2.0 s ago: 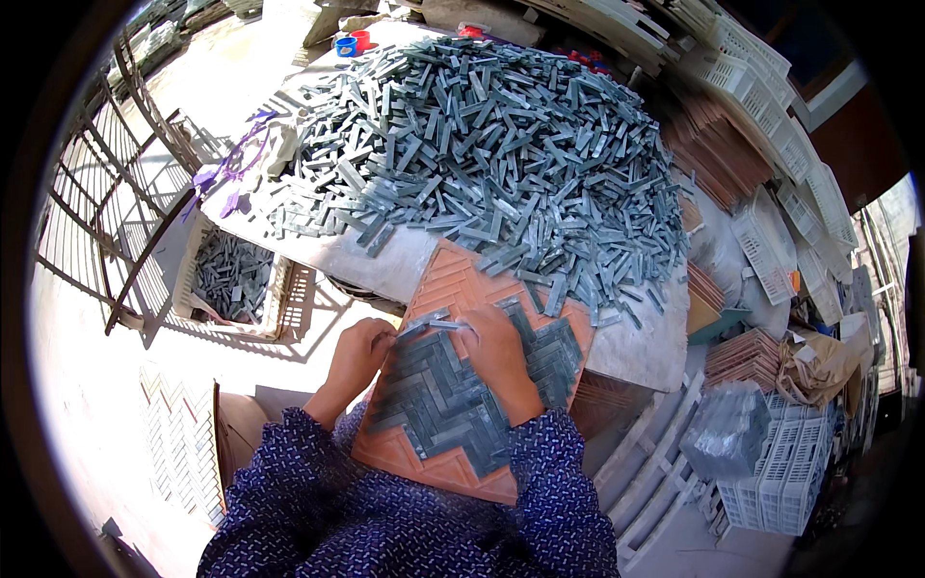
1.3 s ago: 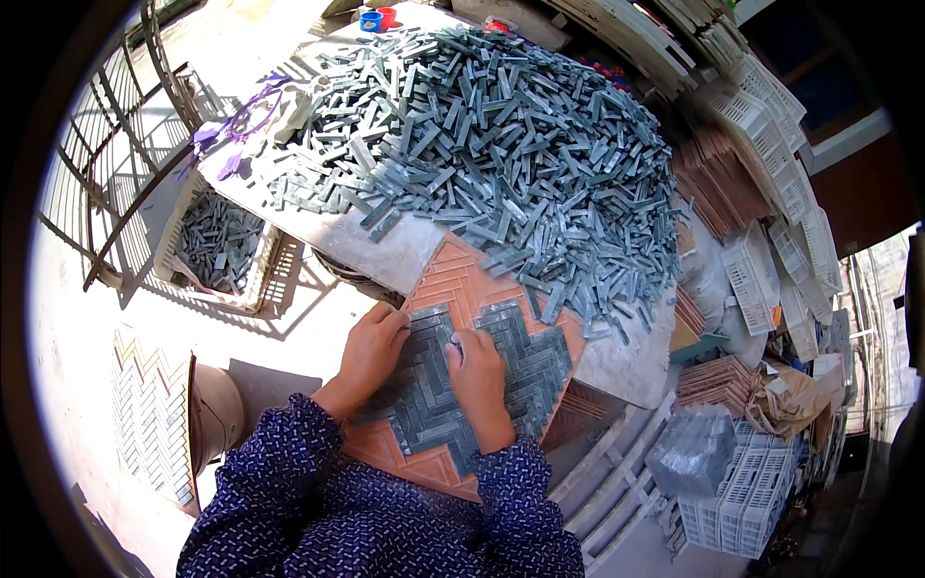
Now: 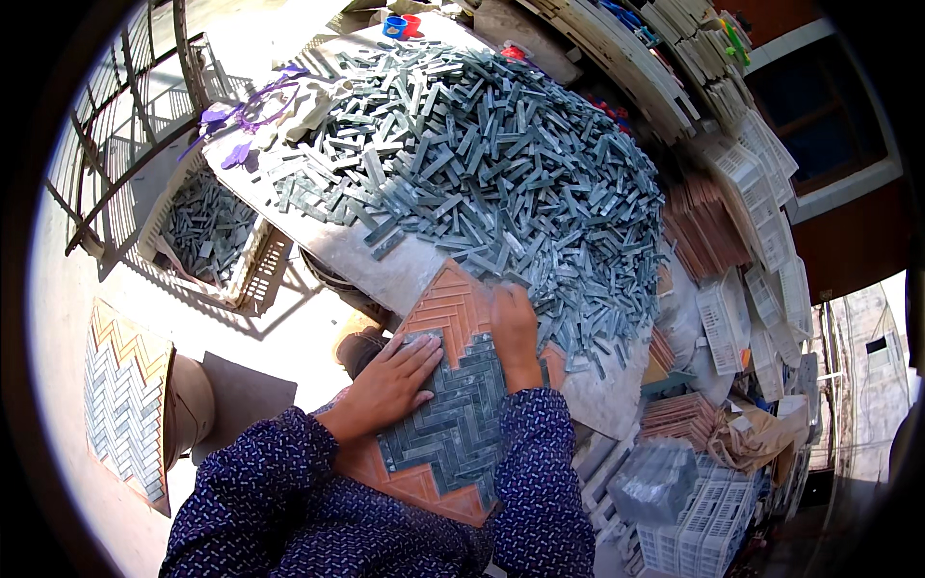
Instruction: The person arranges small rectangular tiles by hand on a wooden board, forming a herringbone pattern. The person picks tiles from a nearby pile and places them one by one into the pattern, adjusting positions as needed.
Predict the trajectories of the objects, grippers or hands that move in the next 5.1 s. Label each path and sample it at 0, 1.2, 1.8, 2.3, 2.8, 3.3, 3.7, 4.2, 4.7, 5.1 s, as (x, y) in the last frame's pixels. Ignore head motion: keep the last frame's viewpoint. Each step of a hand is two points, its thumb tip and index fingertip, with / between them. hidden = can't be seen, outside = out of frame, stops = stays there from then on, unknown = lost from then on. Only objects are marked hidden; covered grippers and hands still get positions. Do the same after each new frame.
gray-green rectangular tile: (515, 282) (436, 322) (432, 321) (431, 321) (431, 321) (431, 321) (431, 321) hidden hidden hidden
gray-green rectangular tile: hidden (496, 299) (448, 337) (450, 334) hidden hidden hidden hidden hidden hidden
gray-green rectangular tile: hidden hidden hidden hidden hidden (522, 322) (467, 306) (438, 320) stops
dark gray rectangular tile: hidden hidden hidden hidden hidden hidden hidden (475, 349) (470, 397) (460, 339)
left hand: (431, 397)/(440, 350) (421, 325)/(424, 321) (421, 326)/(421, 322) (419, 325)/(418, 322) (447, 378)/(459, 342) unknown
right hand: (492, 303)/(494, 288) (499, 306)/(500, 290) (456, 338)/(459, 330) (453, 341)/(459, 325) (498, 333)/(508, 314) (510, 325)/(526, 321) (461, 317)/(472, 313) (462, 351)/(474, 341) (452, 392)/(460, 380) (450, 338)/(461, 330)

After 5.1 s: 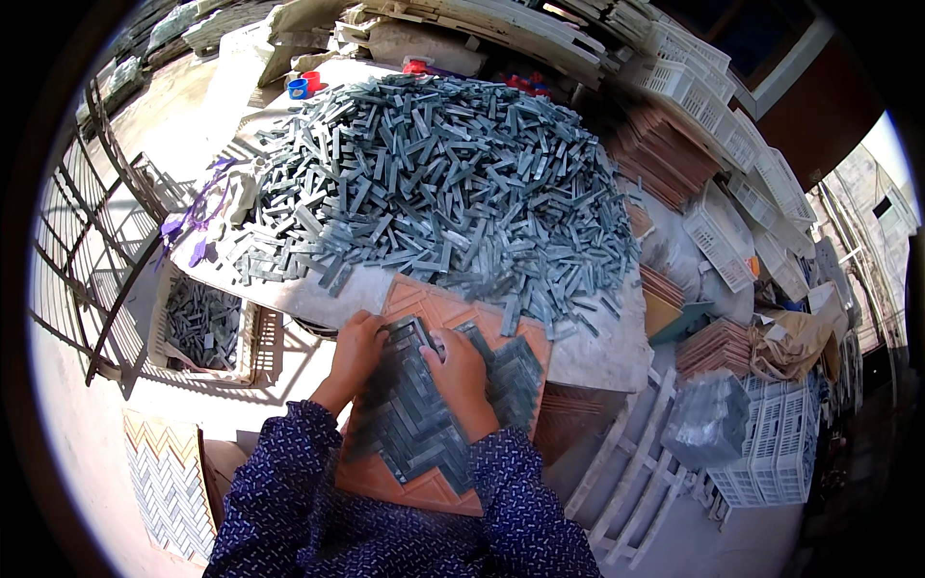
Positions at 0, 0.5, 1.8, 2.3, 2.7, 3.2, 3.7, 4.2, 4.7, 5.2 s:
dark gray rectangular tile: (437, 344) (426, 337) (461, 410) (495, 466) (489, 469) (486, 466) stops
left hand: (382, 334)/(384, 323) (383, 320)/(383, 325) (382, 337)/(384, 331) (415, 367)/(410, 313) (392, 377)/(375, 327) (395, 370)/(389, 319) (378, 326)/(385, 314) (371, 325)/(377, 310) (382, 318)/(386, 312) (400, 270)/(407, 256)
right hand: (426, 347)/(434, 335) (421, 341)/(430, 338) (450, 407)/(453, 394) (481, 456)/(482, 450) (476, 458)/(478, 452) stops

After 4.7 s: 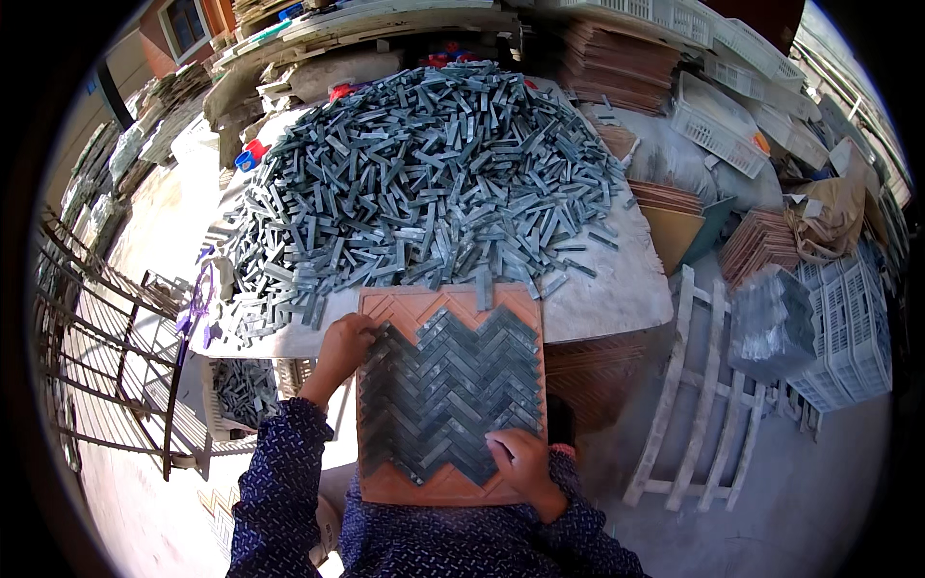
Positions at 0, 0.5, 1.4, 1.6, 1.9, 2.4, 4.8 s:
gray-green rectangular tile: hidden (381, 272) (376, 320) (378, 318) (376, 323) (376, 323) hidden
gray-green rectangular tile: hidden hidden hidden hidden (381, 276) (391, 305) hidden
left hand: (369, 333)/(372, 326) (375, 282)/(376, 268) (364, 329)/(362, 326) (366, 326)/(363, 323) (390, 287)/(373, 279) (371, 304)/(371, 299) (406, 339)/(413, 328)

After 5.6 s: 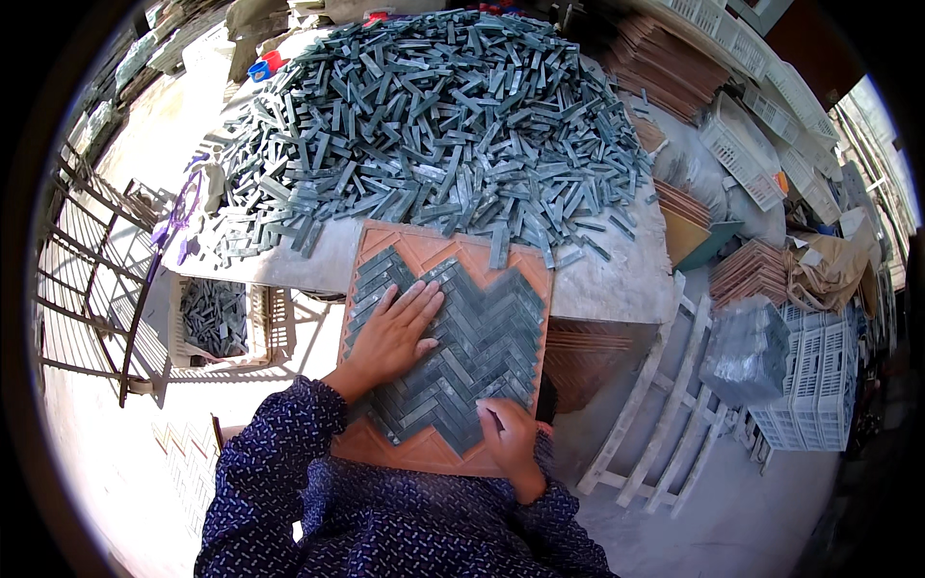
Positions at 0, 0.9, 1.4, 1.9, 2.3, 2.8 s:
left hand: (435, 345)/(440, 294) (393, 457)/(389, 406) (386, 458)/(381, 410) (408, 413)/(388, 352) (394, 410)/(366, 356) (390, 412)/(362, 355)
right hand: (481, 407)/(482, 402) (432, 401)/(464, 341) (428, 413)/(456, 350) (433, 425)/(437, 388) (403, 371)/(394, 359) (385, 368)/(385, 354)

